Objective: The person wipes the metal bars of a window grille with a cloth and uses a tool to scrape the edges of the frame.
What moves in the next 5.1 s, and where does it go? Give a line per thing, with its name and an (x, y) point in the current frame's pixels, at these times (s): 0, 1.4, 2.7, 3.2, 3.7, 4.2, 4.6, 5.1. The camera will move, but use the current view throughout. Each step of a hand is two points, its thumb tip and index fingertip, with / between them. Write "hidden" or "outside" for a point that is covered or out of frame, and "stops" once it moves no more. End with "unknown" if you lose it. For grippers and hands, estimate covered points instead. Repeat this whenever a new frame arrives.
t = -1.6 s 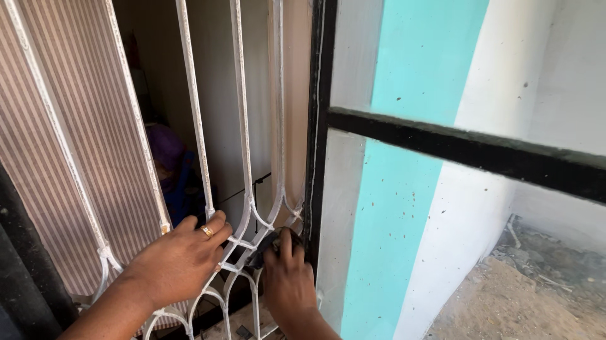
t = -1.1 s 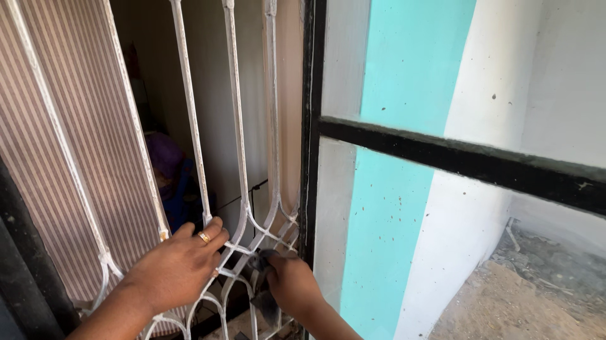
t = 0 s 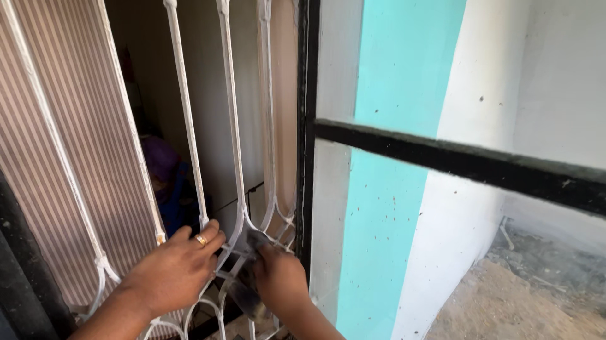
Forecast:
dark grey cloth: (246, 272) (250, 261) (229, 284) (223, 282) (265, 275) (263, 272) (254, 284) (266, 266)
left hand: (201, 271)/(188, 268) (192, 267)/(193, 261) (201, 277)/(197, 242) (192, 271)/(182, 254) (217, 271)/(199, 242) (207, 271)/(190, 249) (205, 275)/(179, 261) (179, 266)/(191, 256)
right hand: (260, 262)/(258, 259) (256, 230)/(256, 223) (228, 252)/(231, 247) (220, 253)/(228, 252) (273, 242)/(274, 236) (279, 245)/(271, 232) (273, 271)/(269, 251) (277, 244)/(276, 234)

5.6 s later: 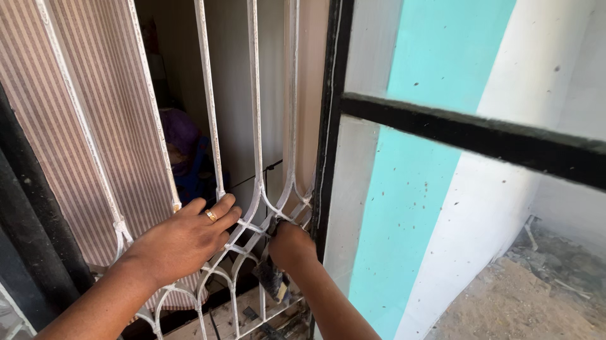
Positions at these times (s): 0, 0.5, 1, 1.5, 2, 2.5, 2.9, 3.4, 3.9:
dark grey cloth: (272, 269) (259, 268) (234, 289) (225, 263) (219, 261) (172, 307) (204, 269) (217, 259) (179, 299)
left hand: (199, 239)/(206, 233) (175, 252)/(217, 229) (181, 247)/(182, 231) (174, 254)/(190, 221) (181, 245)/(182, 238) (180, 245)/(183, 236) (176, 246)/(188, 233) (178, 248)/(187, 235) (187, 247)/(189, 234)
right hand: (280, 242)/(279, 247) (269, 243)/(267, 237) (237, 255)/(243, 254) (237, 273)/(239, 270) (225, 274)/(229, 274) (198, 292)/(200, 289) (200, 283)/(202, 274) (227, 282)/(224, 267) (195, 275)/(197, 264)

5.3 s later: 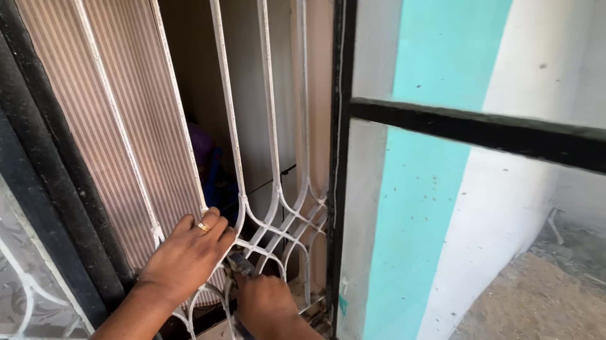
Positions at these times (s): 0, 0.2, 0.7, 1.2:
dark grey cloth: (241, 267) (239, 277) (240, 281) (242, 285)
right hand: (245, 294)/(248, 291) (240, 277)/(243, 278) (235, 294)/(245, 291) (249, 303)/(243, 275)

